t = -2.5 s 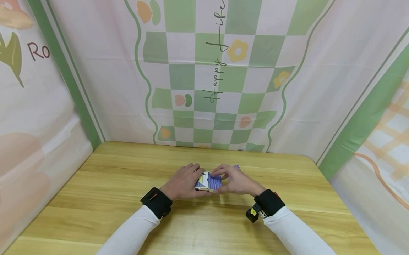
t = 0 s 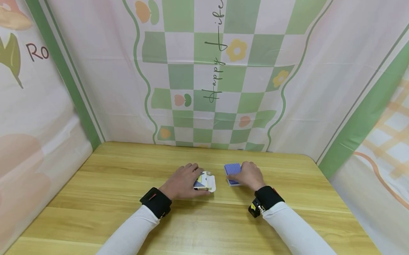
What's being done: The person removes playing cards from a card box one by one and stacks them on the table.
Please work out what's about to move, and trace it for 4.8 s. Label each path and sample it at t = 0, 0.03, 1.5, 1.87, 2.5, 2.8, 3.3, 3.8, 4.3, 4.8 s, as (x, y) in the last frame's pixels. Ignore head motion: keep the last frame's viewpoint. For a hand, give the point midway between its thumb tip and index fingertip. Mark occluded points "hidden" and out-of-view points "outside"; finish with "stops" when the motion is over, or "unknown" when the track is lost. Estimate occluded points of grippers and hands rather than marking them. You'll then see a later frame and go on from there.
right hand: (241, 177) (241, 177) (241, 178) (242, 177) (238, 172) (224, 173) (216, 181) (217, 182) (217, 182) (223, 180)

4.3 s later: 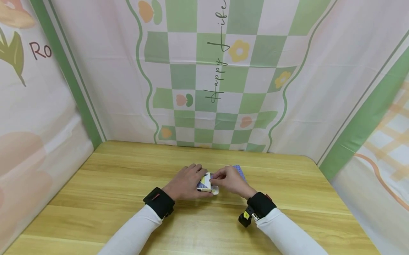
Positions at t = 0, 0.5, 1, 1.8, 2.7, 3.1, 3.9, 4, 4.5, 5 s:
blue-backed playing card: (212, 180) (214, 181) (215, 180) (214, 181) (215, 182) (218, 182) (229, 169) (230, 168) (233, 169) (234, 172)
right hand: (218, 182) (224, 180) (225, 178) (220, 182) (218, 187) (222, 186) (235, 173) (236, 172) (239, 171) (240, 173)

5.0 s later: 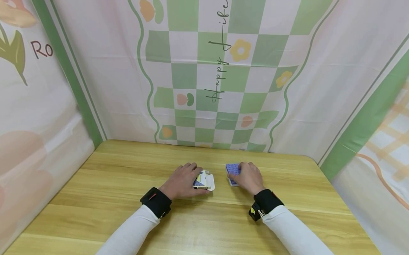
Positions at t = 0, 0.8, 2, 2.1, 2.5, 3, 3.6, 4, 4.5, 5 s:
right hand: (241, 173) (241, 174) (241, 175) (242, 174) (231, 172) (218, 180) (218, 182) (218, 182) (224, 182) (222, 175)

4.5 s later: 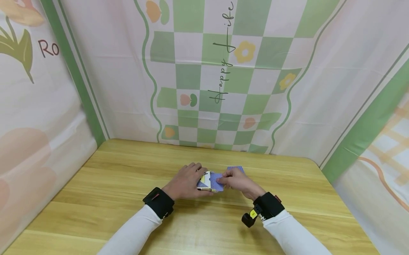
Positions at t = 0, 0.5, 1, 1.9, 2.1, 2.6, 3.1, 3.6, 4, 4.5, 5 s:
blue-backed playing card: (217, 182) (217, 181) (217, 182) (218, 183) (219, 184) (225, 182) (234, 168) (237, 171) stops
right hand: (226, 183) (225, 176) (222, 183) (222, 188) (224, 188) (233, 184) (241, 171) (244, 174) (244, 176) stops

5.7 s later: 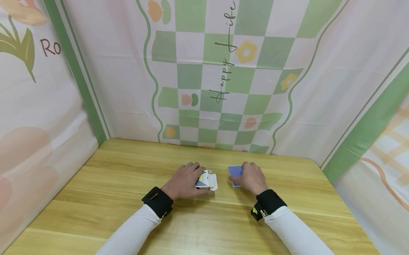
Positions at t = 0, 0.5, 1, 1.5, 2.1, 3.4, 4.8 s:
right hand: (243, 174) (225, 175) (219, 180) (219, 181) (222, 182) (224, 185) (225, 186)

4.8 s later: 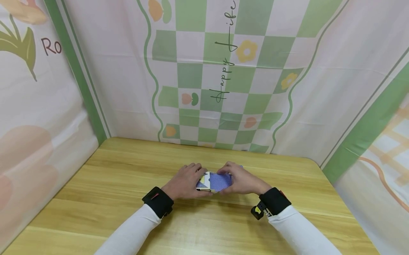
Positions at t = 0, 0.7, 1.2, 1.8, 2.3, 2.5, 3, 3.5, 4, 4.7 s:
blue-backed playing card: (220, 182) (227, 179) (233, 174) (236, 171) (240, 169) (240, 169) (239, 169) stops
right hand: (225, 185) (233, 182) (240, 177) (244, 175) (248, 170) (248, 172) (247, 173) (245, 174) stops

